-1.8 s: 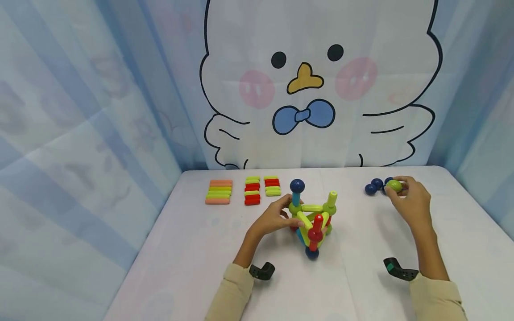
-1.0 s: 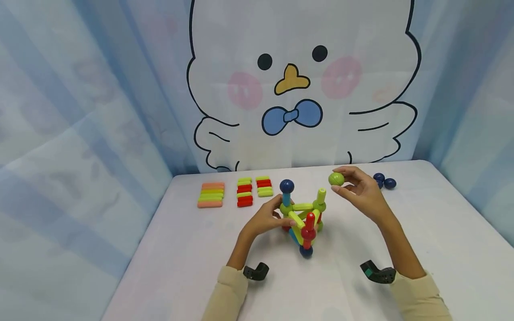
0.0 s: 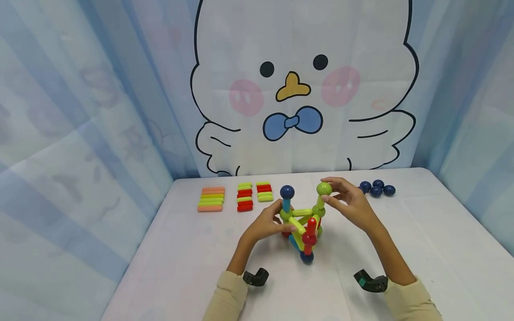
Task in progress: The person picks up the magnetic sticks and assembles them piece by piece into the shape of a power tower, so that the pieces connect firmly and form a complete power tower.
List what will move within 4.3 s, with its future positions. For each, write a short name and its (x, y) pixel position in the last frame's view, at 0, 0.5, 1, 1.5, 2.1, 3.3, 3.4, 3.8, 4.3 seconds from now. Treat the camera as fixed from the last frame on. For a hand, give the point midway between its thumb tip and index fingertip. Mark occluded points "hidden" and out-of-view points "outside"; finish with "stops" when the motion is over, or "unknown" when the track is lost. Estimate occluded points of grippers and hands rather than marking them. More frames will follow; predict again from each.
magnetic stick tower: (304, 227) (303, 228) (304, 229) (309, 230) (310, 233) (311, 234) (312, 234) (312, 233) (311, 230)
green magnetic ball: (324, 189) (322, 189) (318, 186) (315, 186) (309, 189) (309, 189) (309, 189) (309, 189) (302, 187)
dark blue magnetic ball: (358, 191) (358, 191) (358, 191) (359, 193) (349, 198) (334, 211) (335, 211) (335, 211) (332, 203)
left hand: (295, 216) (295, 217) (299, 220) (298, 224) (292, 226) (300, 221) (297, 219) (254, 203) (234, 206)
right hand: (323, 190) (336, 185) (368, 188) (355, 193) (346, 196) (333, 215) (332, 218) (328, 234) (326, 226)

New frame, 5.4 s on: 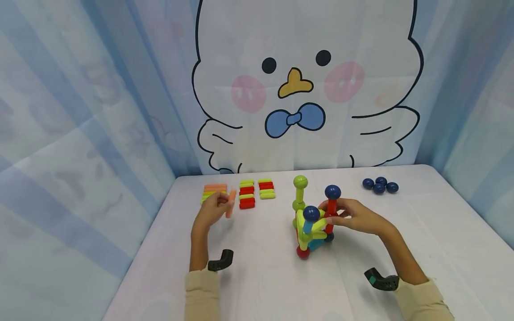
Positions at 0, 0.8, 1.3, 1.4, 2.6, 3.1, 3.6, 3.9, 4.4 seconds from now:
long orange magnetic stick: (230, 203) (299, 208) (301, 207) (301, 206) (301, 211) stops
long lime magnetic stick: (212, 201) (212, 201) (212, 201) (212, 201) (212, 201) (213, 201) (213, 210) (215, 207) (261, 189)
left hand: (234, 199) (300, 205) (297, 191) (297, 188) (268, 189) (222, 203) (215, 210) (219, 208) (264, 189)

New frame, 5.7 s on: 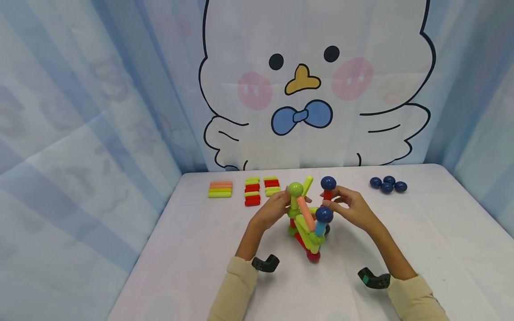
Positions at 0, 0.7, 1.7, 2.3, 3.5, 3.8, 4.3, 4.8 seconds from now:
magnetic stick tower: (310, 225) (311, 225) (310, 224) (311, 225) (296, 220) (292, 220) (295, 220) (289, 220)
green magnetic ball: (296, 189) (296, 189) (296, 189) (297, 191) (294, 181) stops
dark blue magnetic ball: (328, 184) (328, 184) (329, 183) (331, 185) (322, 201) (316, 204) (312, 201) (312, 201)
long orange magnetic stick: (306, 213) (306, 213) (306, 213) (306, 215) (288, 200) (285, 200) (285, 194) (285, 194)
long lime magnetic stick: (306, 188) (312, 193) (313, 196) (315, 197) (303, 202) (301, 202) stops
long lime magnetic stick: (219, 194) (219, 194) (219, 194) (219, 194) (239, 187) (242, 193) (276, 226) (243, 197)
left hand: (302, 191) (307, 198) (304, 205) (240, 196) (240, 184) (242, 191) (276, 222) (243, 195)
right hand: (325, 199) (325, 200) (324, 208) (324, 213) (306, 223) (301, 223) (304, 225) (296, 227)

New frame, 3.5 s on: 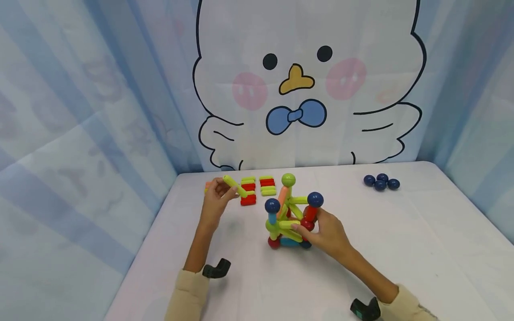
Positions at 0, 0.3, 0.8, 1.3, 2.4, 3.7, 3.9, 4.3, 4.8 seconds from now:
long lime magnetic stick: (234, 186) (237, 192) (270, 224) (238, 197) (275, 212) (285, 209) stops
left hand: (236, 184) (237, 190) (271, 221) (238, 194) (276, 211) (276, 203) (276, 205) (274, 211) (275, 212)
right hand: (301, 221) (296, 222) (299, 223) (291, 226) (295, 227) (300, 217) (300, 217) (300, 217) (304, 218)

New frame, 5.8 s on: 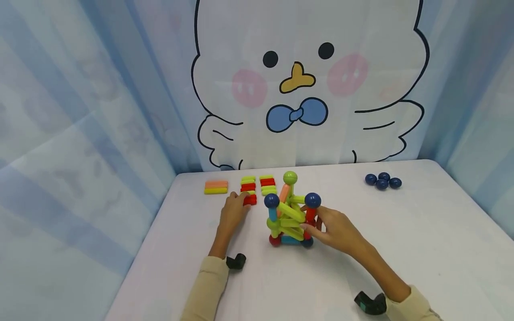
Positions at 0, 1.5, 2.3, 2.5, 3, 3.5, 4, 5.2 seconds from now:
short red magnetic stick: (250, 202) (280, 187) stops
short red magnetic stick: (251, 198) (251, 198) (251, 198) (251, 198) (252, 202) (258, 175) (284, 191) (291, 202)
left hand: (252, 201) (283, 188) (261, 185) (254, 194) (254, 205) (261, 176) (287, 193) (249, 193)
right hand: (306, 221) (304, 218) (306, 220) (310, 216) (315, 201) (316, 200) (315, 200) (311, 201)

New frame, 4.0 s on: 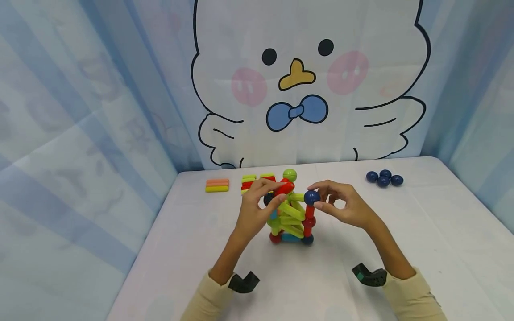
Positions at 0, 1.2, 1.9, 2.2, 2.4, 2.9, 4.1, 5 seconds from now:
short red magnetic stick: (284, 189) (291, 199) stops
short lime magnetic stick: (250, 191) (250, 191) (249, 190) (271, 164) (292, 169) (300, 183) stops
left hand: (286, 190) (249, 192) (251, 192) (275, 167) (293, 169) (304, 183) (256, 178) (249, 190)
right hand: (315, 198) (310, 199) (310, 199) (310, 199) (310, 199) (313, 197) (305, 216) (304, 217)

